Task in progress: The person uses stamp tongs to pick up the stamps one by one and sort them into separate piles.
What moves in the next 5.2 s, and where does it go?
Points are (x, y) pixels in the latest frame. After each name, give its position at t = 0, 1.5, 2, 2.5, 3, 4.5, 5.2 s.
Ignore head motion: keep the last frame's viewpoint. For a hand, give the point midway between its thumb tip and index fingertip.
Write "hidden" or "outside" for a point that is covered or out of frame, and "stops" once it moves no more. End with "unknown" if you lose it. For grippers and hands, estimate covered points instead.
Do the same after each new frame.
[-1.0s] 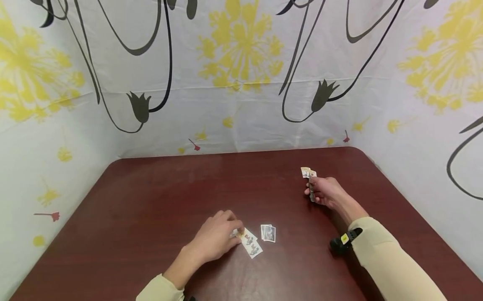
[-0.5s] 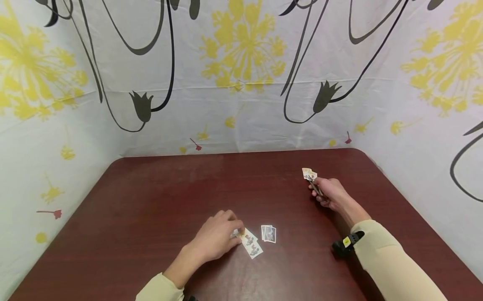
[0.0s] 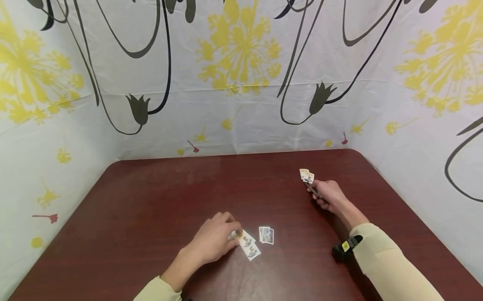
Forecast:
metal stamp tongs: (314, 191) (288, 231) (283, 248) (279, 257) (279, 259) (275, 258) (273, 258)
right hand: (315, 188) (284, 227) (276, 243) (273, 252) (273, 255) (268, 256) (267, 256)

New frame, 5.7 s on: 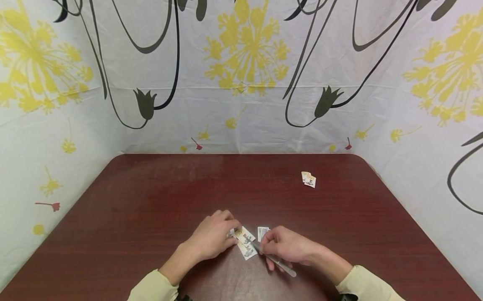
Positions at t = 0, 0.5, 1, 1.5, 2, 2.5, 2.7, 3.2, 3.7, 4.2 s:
metal stamp tongs: (272, 258) (273, 258) (276, 255) (279, 252) (281, 247) (285, 237) (286, 236) (288, 230) (291, 225) (294, 221)
yellow and white stamp: (246, 235) (246, 234) (249, 231) (253, 226) (258, 219) (266, 209) (269, 207) (276, 200) (282, 198) (289, 194)
right hand: (267, 255) (267, 253) (270, 251) (274, 248) (275, 240) (280, 230) (282, 228) (286, 222) (290, 218) (295, 213)

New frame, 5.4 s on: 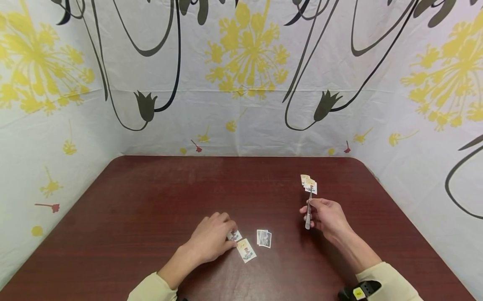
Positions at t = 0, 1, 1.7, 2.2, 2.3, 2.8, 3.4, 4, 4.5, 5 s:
metal stamp tongs: (309, 210) (311, 207) (310, 204) (310, 202) (310, 202) (311, 201) (312, 201) (316, 201) stops

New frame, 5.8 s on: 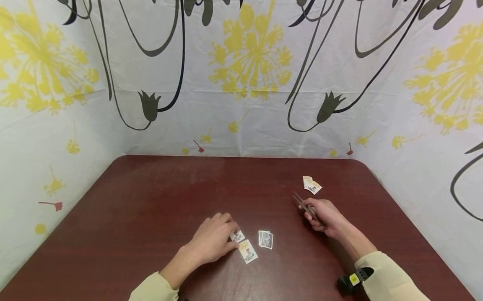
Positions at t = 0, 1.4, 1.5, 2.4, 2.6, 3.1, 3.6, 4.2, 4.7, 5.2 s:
metal stamp tongs: (306, 207) (281, 275) (281, 279) (275, 284) (274, 284) (273, 282) (273, 281) (273, 280) (276, 276) (279, 271)
yellow and white stamp: (248, 252) (248, 252) (248, 252) (248, 252) (248, 252) (248, 250) (248, 249) (249, 249) (253, 242) (258, 235)
right hand: (305, 206) (277, 270) (277, 273) (275, 280) (274, 280) (270, 276) (267, 273) (268, 272) (271, 267) (274, 260)

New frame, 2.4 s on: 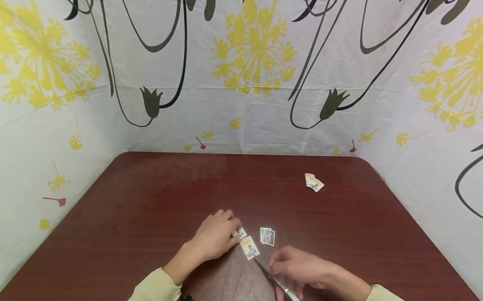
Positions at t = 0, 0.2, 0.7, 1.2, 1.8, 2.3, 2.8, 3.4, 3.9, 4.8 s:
metal stamp tongs: (277, 282) (275, 282) (274, 280) (274, 278) (274, 278) (278, 273) (280, 268) (282, 263) (284, 256) (294, 241)
yellow and white stamp: (249, 247) (249, 247) (250, 247) (250, 246) (251, 246) (255, 240) (259, 233) (263, 228) (269, 220) (286, 208)
right hand: (277, 278) (275, 277) (271, 274) (269, 270) (270, 270) (273, 265) (275, 257) (278, 251) (281, 244) (293, 231)

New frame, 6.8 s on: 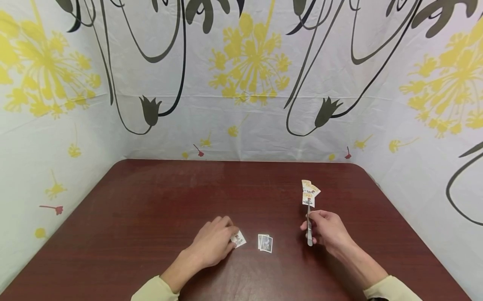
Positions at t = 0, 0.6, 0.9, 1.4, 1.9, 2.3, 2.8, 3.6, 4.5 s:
metal stamp tongs: (309, 225) (314, 221) (315, 219) (317, 217) (316, 214) (315, 212) stops
yellow and white stamp: (309, 199) (315, 199) (317, 197) (319, 196) (318, 195) stops
right hand: (311, 218) (317, 214) (318, 212) (320, 210) (320, 208) (319, 207) stops

